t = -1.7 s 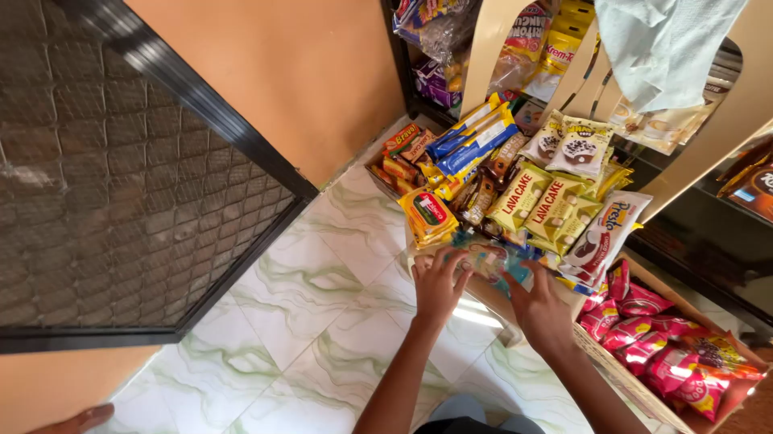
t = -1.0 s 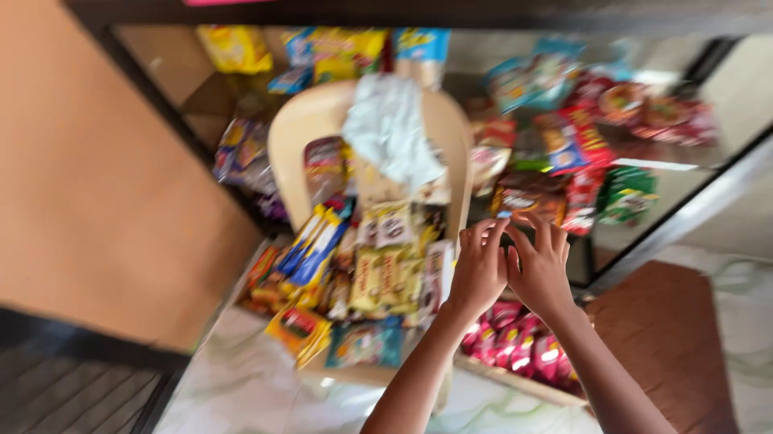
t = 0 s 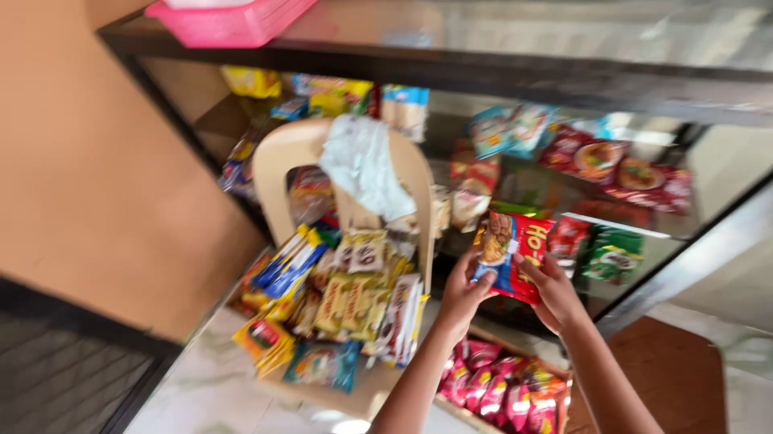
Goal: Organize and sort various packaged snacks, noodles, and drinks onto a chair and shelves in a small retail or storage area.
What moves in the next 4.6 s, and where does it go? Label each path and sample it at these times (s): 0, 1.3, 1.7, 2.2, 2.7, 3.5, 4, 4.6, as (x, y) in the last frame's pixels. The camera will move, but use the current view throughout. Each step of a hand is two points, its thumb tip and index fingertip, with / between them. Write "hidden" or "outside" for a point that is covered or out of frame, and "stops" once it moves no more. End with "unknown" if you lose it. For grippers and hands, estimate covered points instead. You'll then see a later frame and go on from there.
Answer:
red and blue Ho-Mi noodle packet: (512, 254) (414, 368) (397, 364) (410, 381) hidden hidden hidden hidden
light blue snack packet: (490, 130) (490, 130) (490, 130) (490, 130) (490, 130) (490, 130) (513, 117) (515, 148)
light blue snack packet: (592, 127) (592, 127) (592, 127) (592, 127) (592, 127) (592, 127) (581, 110) (571, 120)
left hand: (493, 274)/(483, 248) (359, 373)/(365, 362) (376, 384)/(380, 373) (410, 351)/(414, 328) (507, 250)/(504, 213) (522, 163)/(525, 123) (502, 160)/(518, 139) (498, 196)/(515, 181)
right hand: (521, 256)/(518, 246) (421, 379)/(424, 377) (404, 384)/(404, 390) (474, 344)/(476, 331) (512, 244)/(511, 223) (579, 145)/(582, 127) (543, 150)/(543, 119) (551, 138)/(540, 138)

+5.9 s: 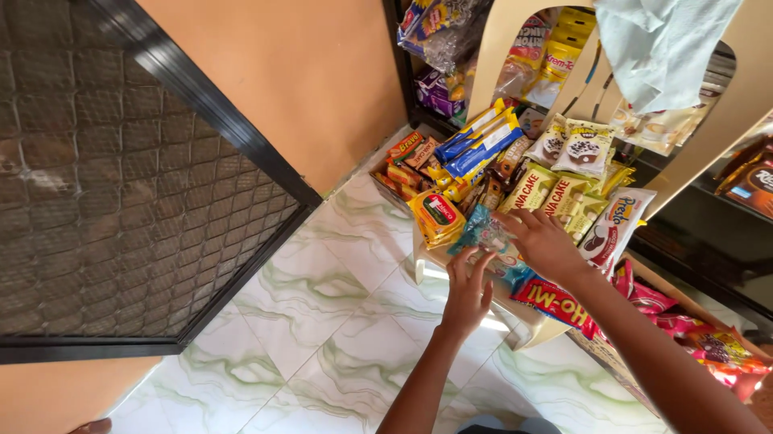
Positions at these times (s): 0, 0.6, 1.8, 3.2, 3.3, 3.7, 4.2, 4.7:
light blue snack packet: (492, 244) (490, 242) (459, 265) hidden hidden hidden hidden hidden
light blue snack packet: hidden hidden outside (495, 248) (500, 243) stops
left hand: (489, 284)/(493, 252) (492, 274)/(497, 253) (734, 150)/outside (504, 287)/(509, 252) (504, 284)/(510, 251) (576, 243)/(587, 212) (768, 153)/outside outside
right hand: (513, 243)/(496, 214) (513, 255)/(498, 247) outside (511, 239)/(504, 229) (520, 237)/(508, 227) (595, 207)/(582, 189) outside outside

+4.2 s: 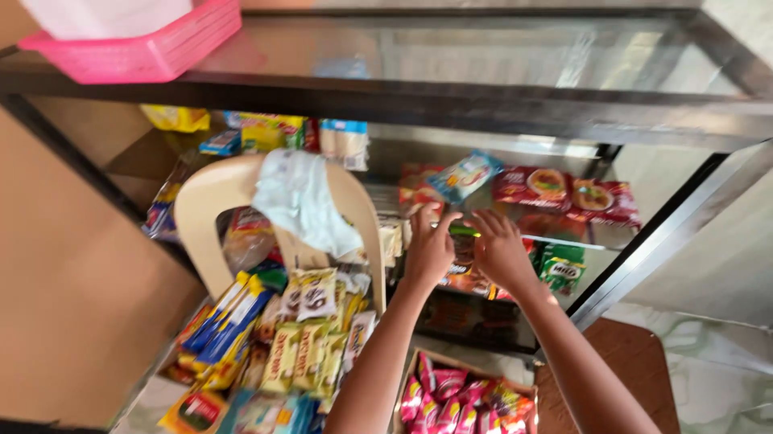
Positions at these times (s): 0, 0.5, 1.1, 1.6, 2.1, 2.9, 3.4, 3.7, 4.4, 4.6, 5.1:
light blue snack packet: (464, 176) (463, 183) (422, 323) (360, 405) (359, 395) (275, 386) (277, 379) (280, 379) (283, 374) (286, 351) (271, 402)
left hand: (445, 236)/(457, 213) (453, 216)/(458, 212) (409, 381)/(409, 368) (367, 405)/(359, 377) (372, 397)/(368, 378) (315, 400)/(294, 385) (324, 401)/(302, 382) (314, 397)/(288, 379) (307, 397)/(284, 371) (310, 397)/(282, 375) (281, 414)/(280, 399)
right hand: (480, 242)/(470, 220) (487, 244)/(472, 234) (440, 308)/(431, 298) (397, 341)/(389, 331) (392, 326)/(380, 324) (301, 349)/(297, 338) (302, 385)/(290, 339) (308, 393)/(295, 342) (309, 378)/(304, 335) (312, 352)/(316, 314) (303, 402)/(305, 364)

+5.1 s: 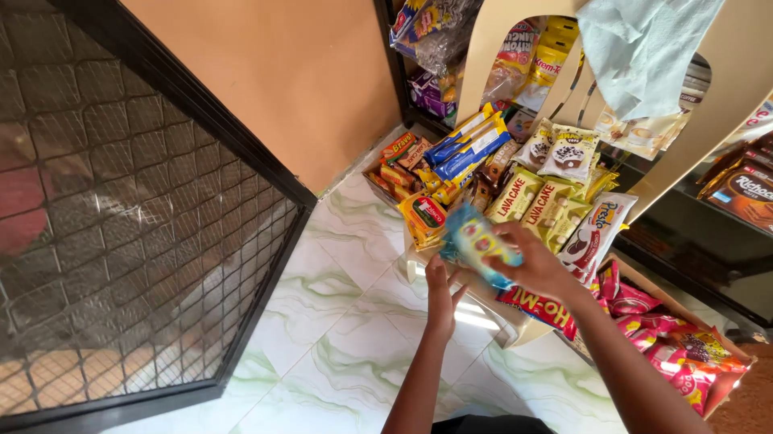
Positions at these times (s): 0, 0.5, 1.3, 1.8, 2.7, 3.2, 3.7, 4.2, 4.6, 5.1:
light blue snack packet: (482, 246) (464, 254) (467, 264) (465, 261) (461, 260) (469, 253) (510, 239) stops
dark red beef noodle packet: outside outside outside outside outside outside outside outside outside (669, 235)
left hand: (442, 266)/(438, 255) (458, 262)/(435, 253) (466, 269)/(433, 250) (471, 273)/(430, 247) (468, 268)/(428, 246) (509, 261)/(508, 223) outside outside outside (593, 250)/(625, 258)
right hand: (485, 264)/(492, 233) (475, 274)/(468, 248) (491, 266)/(489, 237) (481, 276)/(472, 249) (477, 289)/(468, 257) (515, 261)/(518, 226) outside outside outside (690, 243)/(682, 234)

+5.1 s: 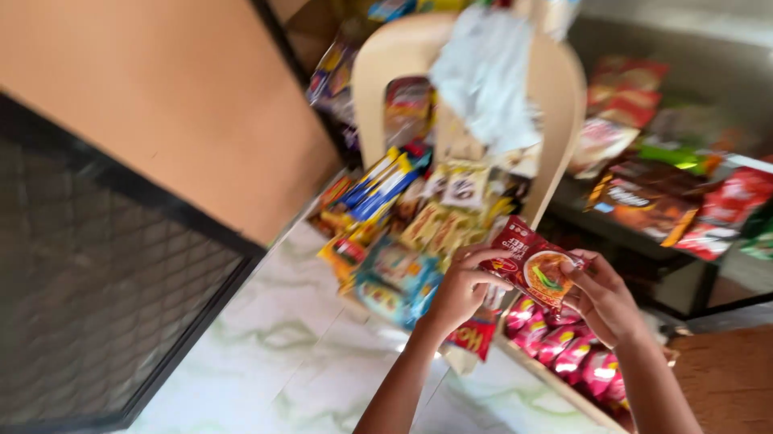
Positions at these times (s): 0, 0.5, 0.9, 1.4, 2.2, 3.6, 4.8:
dark red beef noodle packet: (536, 266) (478, 316) (483, 319) (449, 316) stops
dark red beef noodle packet: outside outside outside outside outside (478, 299) (480, 297)
left hand: (488, 284)/(511, 289) (458, 369)/(478, 347) (459, 369)/(471, 335) (546, 316)/(553, 276) (710, 254)/(729, 203) (480, 351)/(490, 340) (493, 370)/(491, 358)
right hand: (572, 265)/(568, 256) (504, 305)/(507, 297) (503, 316)/(510, 296) (556, 297)/(565, 268) (757, 236)/(762, 188) (499, 286)/(500, 272) (513, 296)/(525, 287)

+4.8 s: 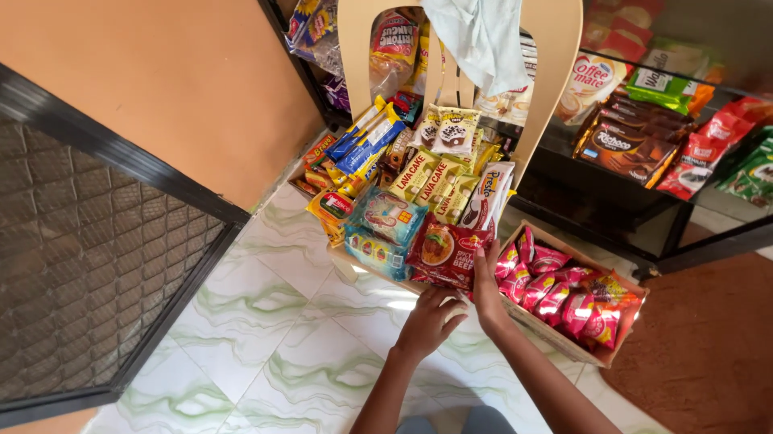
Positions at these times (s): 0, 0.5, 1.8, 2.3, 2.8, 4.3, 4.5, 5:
dark red beef noodle packet: (452, 252) (443, 256) (423, 244) stops
cardboard box of pink snack packets: (568, 295) (568, 295) (568, 295) (541, 283) (544, 292) (550, 294) (548, 294) (582, 310)
left hand: (466, 319)/(464, 309) (440, 310)/(444, 300) (520, 344)/(529, 324) (482, 324)/(498, 295) (491, 338)/(500, 317) (529, 330)/(499, 306) (510, 330)/(496, 302) (525, 310)/(533, 289)
right hand: (483, 249)/(497, 241) (482, 257)/(494, 250) (547, 336)/(549, 309) (572, 381)/(570, 350) (589, 361)/(595, 359) (611, 328)/(621, 319) (608, 347)/(620, 342) (601, 386)/(609, 391)

